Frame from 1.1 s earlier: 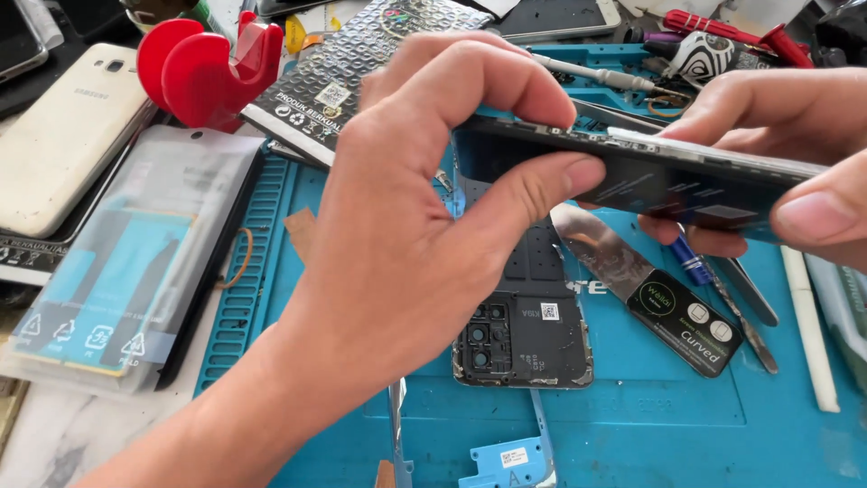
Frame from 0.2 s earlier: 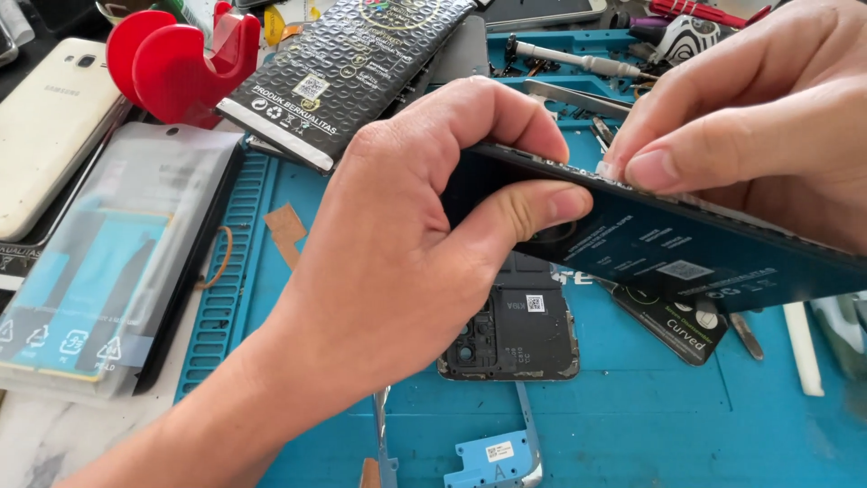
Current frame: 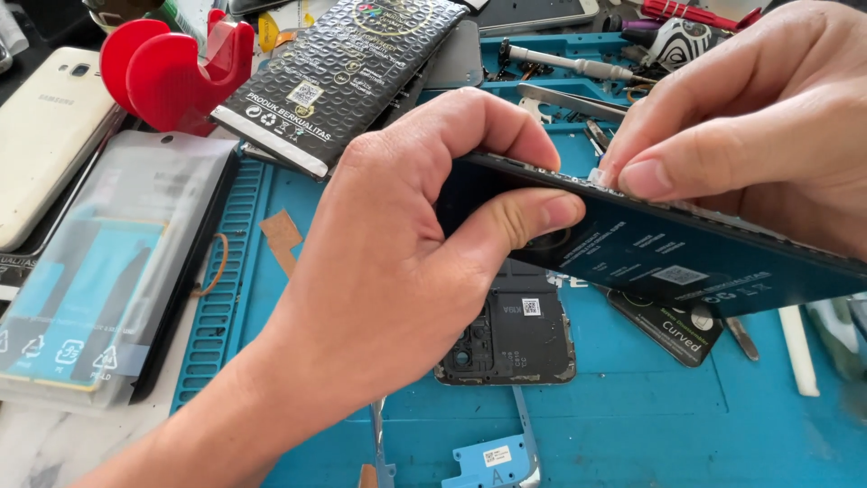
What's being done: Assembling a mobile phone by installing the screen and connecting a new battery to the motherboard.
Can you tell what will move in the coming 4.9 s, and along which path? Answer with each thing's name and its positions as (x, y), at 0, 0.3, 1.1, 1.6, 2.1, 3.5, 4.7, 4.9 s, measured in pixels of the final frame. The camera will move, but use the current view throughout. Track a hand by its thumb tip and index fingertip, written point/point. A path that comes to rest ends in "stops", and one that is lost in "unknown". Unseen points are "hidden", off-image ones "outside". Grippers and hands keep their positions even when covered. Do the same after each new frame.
right hand: (613, 178)/(596, 176) (611, 189)/(592, 186) (592, 184)/(583, 197) (591, 183)/(583, 195) (593, 184)/(584, 197) (599, 183)/(586, 191) (602, 188)/(592, 198) (600, 191)/(594, 201)

